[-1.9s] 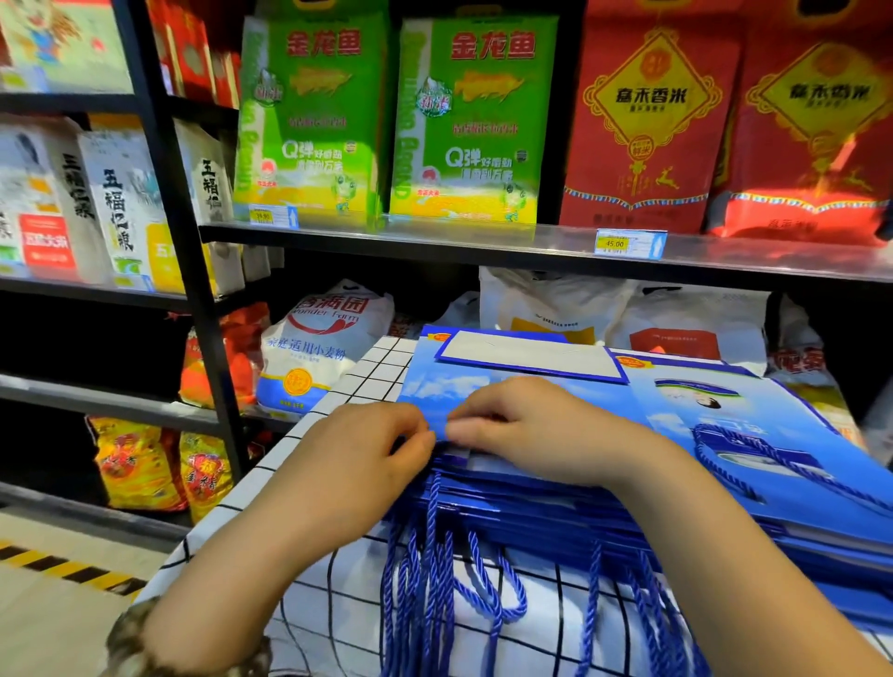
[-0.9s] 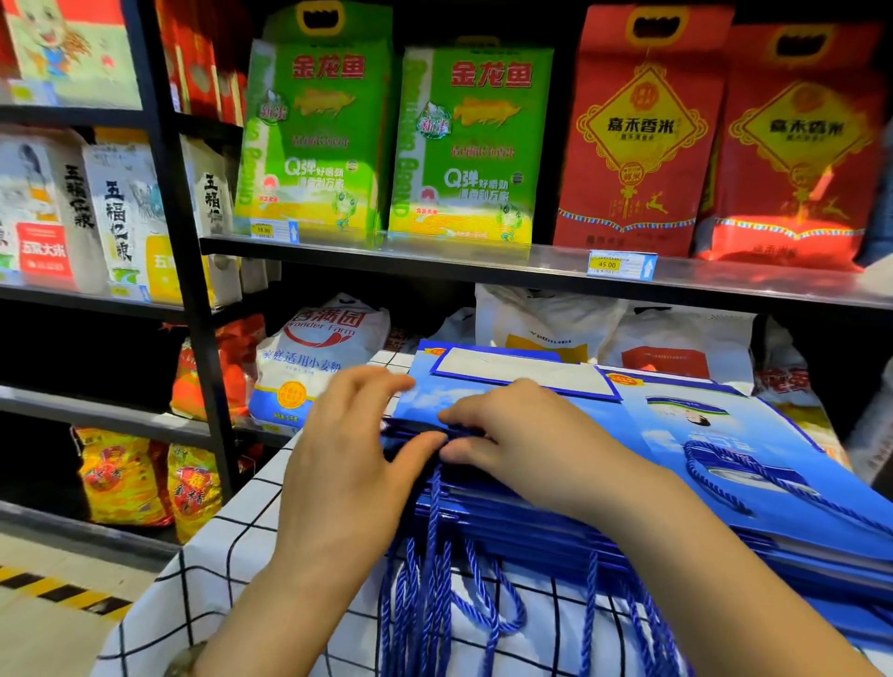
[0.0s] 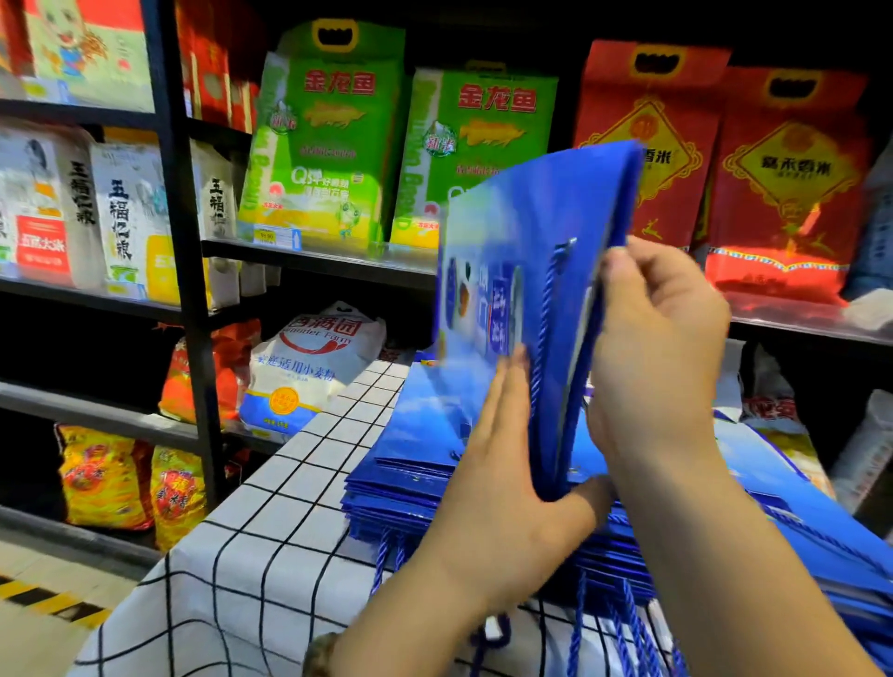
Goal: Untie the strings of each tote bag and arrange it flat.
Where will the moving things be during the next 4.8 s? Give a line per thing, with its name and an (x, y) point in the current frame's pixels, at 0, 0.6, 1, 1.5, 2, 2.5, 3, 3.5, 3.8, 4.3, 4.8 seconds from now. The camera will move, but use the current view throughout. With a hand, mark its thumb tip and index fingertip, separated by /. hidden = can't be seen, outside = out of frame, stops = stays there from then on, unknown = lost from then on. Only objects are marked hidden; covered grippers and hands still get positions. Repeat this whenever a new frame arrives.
blue paper tote bag with rope handles: (519, 310) (501, 418) (486, 421) (487, 420) (485, 428) (474, 421) (475, 422) (478, 417) (488, 421) (493, 420) (499, 419)
left hand: (622, 471)/(545, 330) (492, 492)/(516, 444) (462, 519)/(481, 474) (468, 379)/(456, 397) (454, 320)/(453, 346) (438, 481)/(425, 468) (434, 475)/(425, 474) (392, 436)/(417, 441) (425, 431)/(403, 437) (417, 433)/(398, 460) (420, 485)/(410, 479)
right hand: (606, 248)/(586, 250) (656, 426)/(661, 442) (469, 491)/(466, 466) (504, 409)/(514, 426) (453, 399)/(464, 409) (436, 449)/(435, 433) (432, 450)/(431, 431) (435, 451)/(397, 426) (410, 446)/(382, 418) (433, 447)/(387, 419) (432, 466)/(420, 475)

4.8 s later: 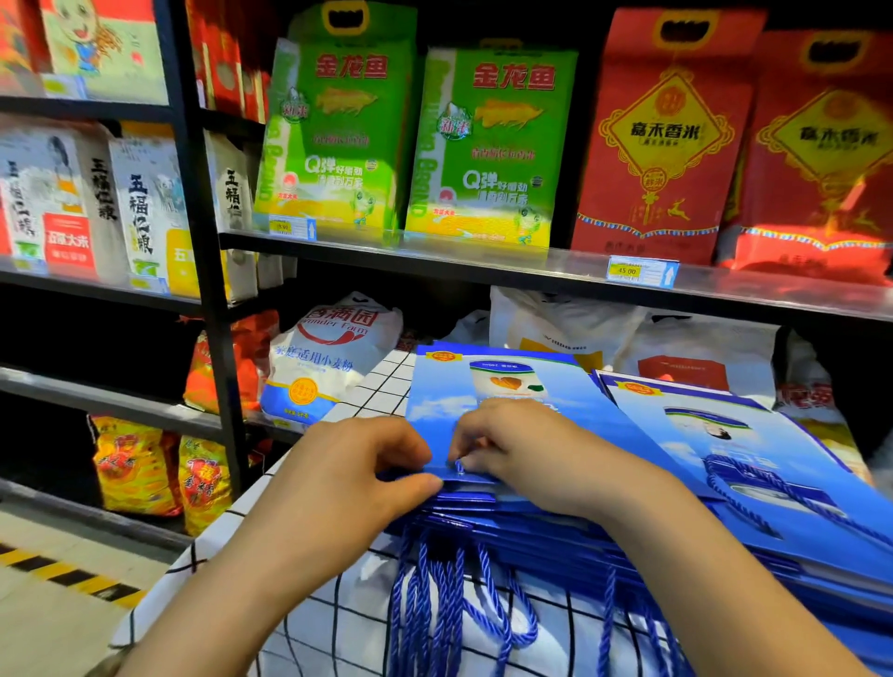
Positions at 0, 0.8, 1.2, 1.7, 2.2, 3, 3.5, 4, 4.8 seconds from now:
blue paper tote bag with rope handles: (525, 410) (530, 416) (558, 405) (845, 445) (802, 465) (784, 467) stops
blue paper tote bag with rope handles: hidden hidden hidden (517, 408) (517, 408) (517, 408) (516, 413) (511, 442) (520, 455)
left hand: (443, 477)/(433, 472) (426, 415)/(392, 444) (454, 380)/(431, 412) (704, 391)/(671, 413) (730, 486)/(732, 485) (787, 573)/(759, 489) (559, 466)/(529, 450) (511, 516)/(521, 512) (497, 433)/(497, 440)
right hand: (454, 458)/(442, 467) (623, 439)/(674, 462) (652, 417)/(683, 446) outside outside (731, 496)/(718, 448) (684, 448)/(668, 421) (562, 525)/(542, 496) (516, 562)/(512, 534)

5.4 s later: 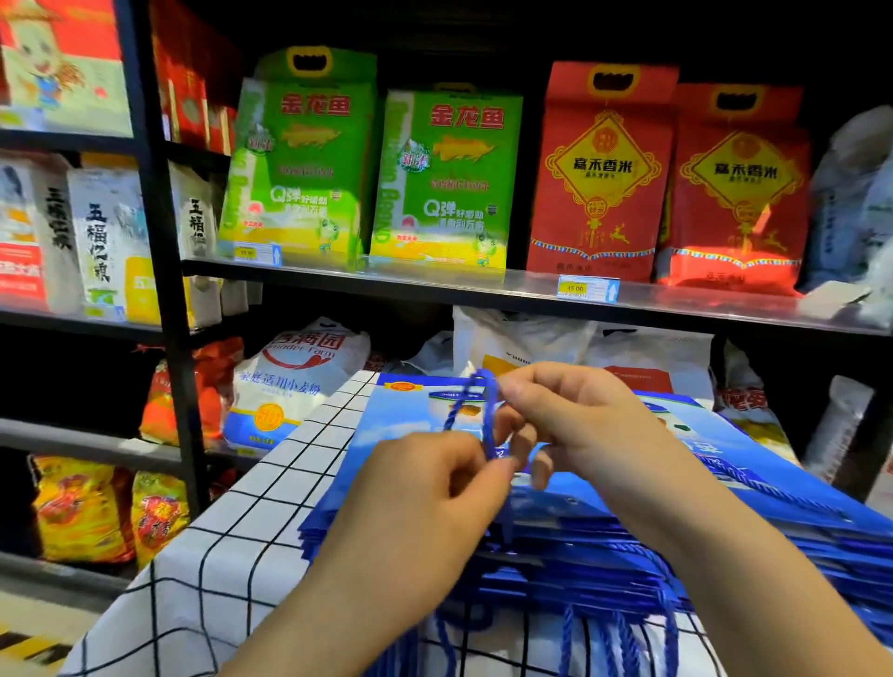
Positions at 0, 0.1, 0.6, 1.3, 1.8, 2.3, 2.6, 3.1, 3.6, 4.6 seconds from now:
blue paper tote bag with rope handles: (460, 447) (465, 448) (491, 450) (471, 448) (469, 444) (456, 439) (455, 435) (455, 452) (458, 452) (456, 314)
left hand: (518, 448)/(487, 494) (495, 409)/(494, 466) (521, 314)/(541, 365) (564, 503)/(550, 464) (529, 501)/(520, 505) (545, 486)/(520, 511) (523, 478)/(503, 470) (513, 504)/(511, 502) (539, 523)/(518, 488) (397, 299)/(433, 346)
right hand: (490, 384)/(485, 416) (488, 427)/(491, 458) (536, 471)/(559, 471) (564, 462)/(561, 447) (529, 476)/(531, 455) (533, 496)/(499, 467) (533, 493)/(497, 469) (523, 520)/(499, 503) (494, 511)/(509, 522) (371, 504)/(415, 359)

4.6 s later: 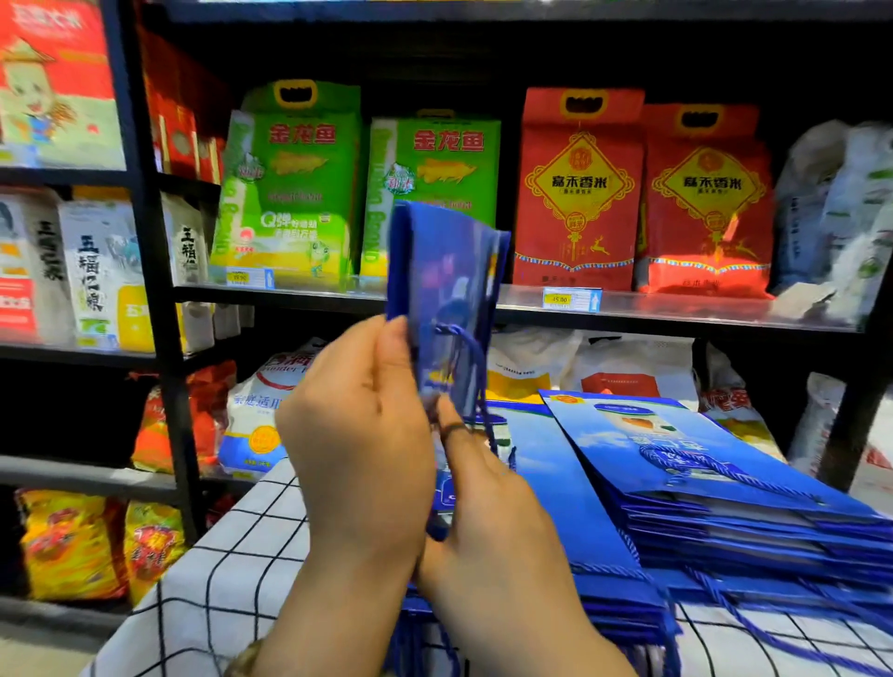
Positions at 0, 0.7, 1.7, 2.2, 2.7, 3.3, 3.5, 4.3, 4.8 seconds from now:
blue paper tote bag with rope handles: (446, 328) (456, 481) (477, 483) (459, 488) (457, 483) (458, 480) (458, 479) (460, 469) (467, 473)
left hand: (393, 315)/(426, 357) (439, 500)/(433, 509) (450, 416)/(452, 400) (538, 467)/(531, 527) (545, 498)/(533, 521) (518, 546)/(511, 538) (517, 546)/(513, 503) (529, 525)/(480, 571) (512, 555)/(495, 578)
right hand: (375, 506)/(411, 370) (509, 612)/(462, 522) (534, 416)/(541, 444) (511, 456)/(510, 451) (523, 509)/(523, 498) (527, 510)/(533, 527) (526, 517)/(533, 534) (519, 511)/(501, 528) (536, 532)/(507, 518)

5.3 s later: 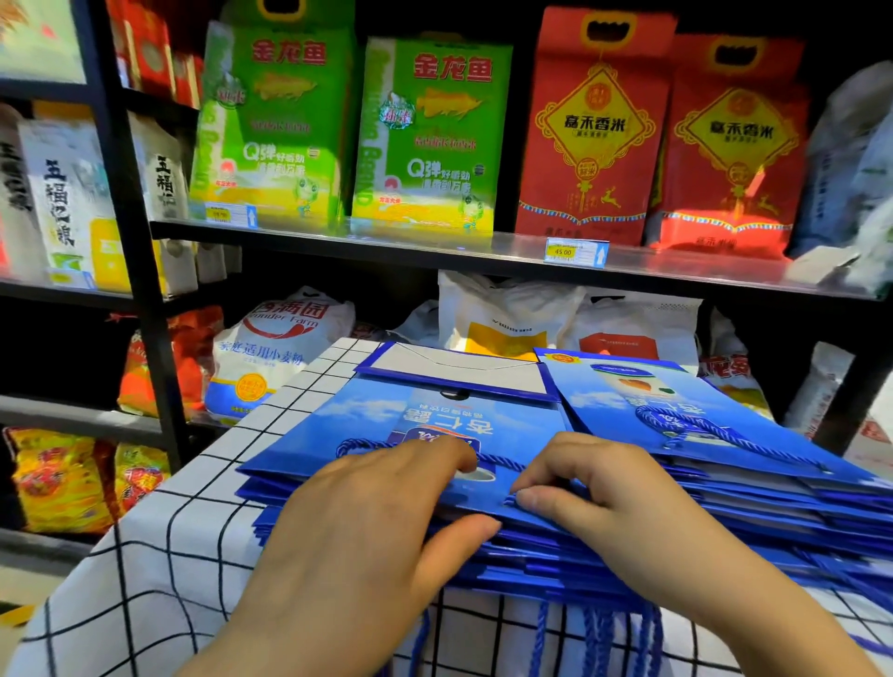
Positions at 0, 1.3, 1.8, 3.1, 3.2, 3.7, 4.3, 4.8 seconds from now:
blue paper tote bag with rope handles: (444, 426) (440, 402) (682, 378) (666, 435) (663, 438) (675, 424) stops
blue paper tote bag with rope handles: hidden hidden (459, 440) (459, 440) (459, 440) (459, 428) (453, 432) (444, 426)
left hand: (498, 525)/(477, 491) (297, 374)/(258, 421) (617, 352)/(558, 361) (743, 596)/(704, 464) (735, 573)/(705, 454) (565, 482)/(559, 419) (538, 501)/(514, 493) (517, 449)/(478, 494)
right hand: (502, 485)/(510, 508) (559, 382)/(584, 402) (817, 387)/(844, 415) (660, 451)/(660, 410) (663, 450)/(661, 412) (613, 478)/(598, 475) (536, 498)/(543, 483) (468, 403)/(462, 373)

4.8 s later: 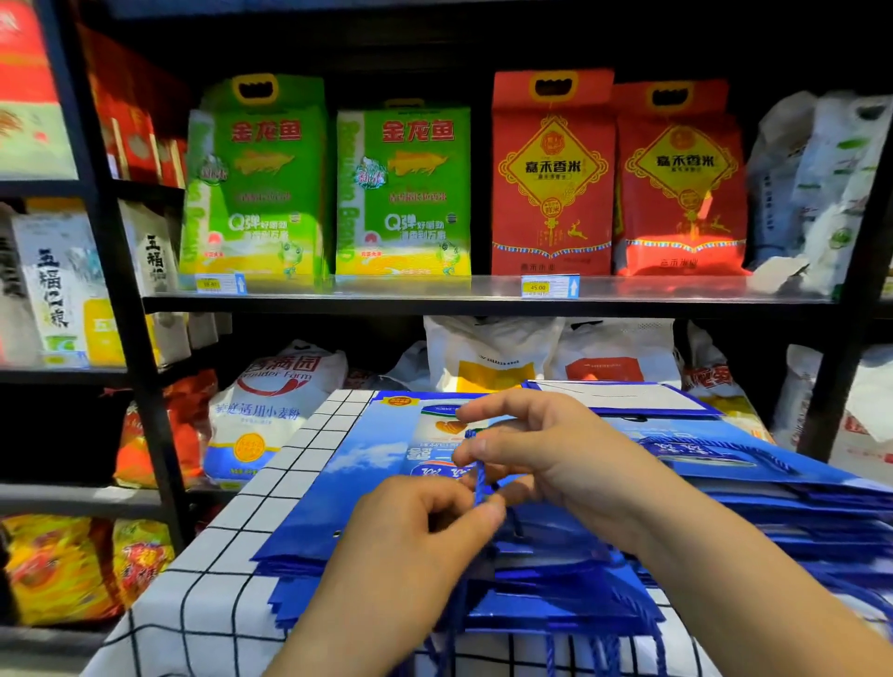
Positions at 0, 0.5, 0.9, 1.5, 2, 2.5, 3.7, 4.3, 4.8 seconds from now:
left hand: (506, 493)/(475, 540) (428, 403)/(434, 423) (366, 497)/(373, 519) (378, 519)/(379, 485) (317, 584)/(340, 524) (330, 546)/(321, 567) (333, 580)/(324, 578) (357, 576)/(323, 609) (349, 581)/(344, 553)
right hand: (457, 454)/(449, 426) (412, 568)/(457, 582) (428, 509)/(427, 474) (357, 518)/(334, 505) (351, 519)/(342, 518) (363, 509)/(353, 522) (357, 515)/(351, 521) (379, 535)/(339, 530) (374, 500)/(382, 506)

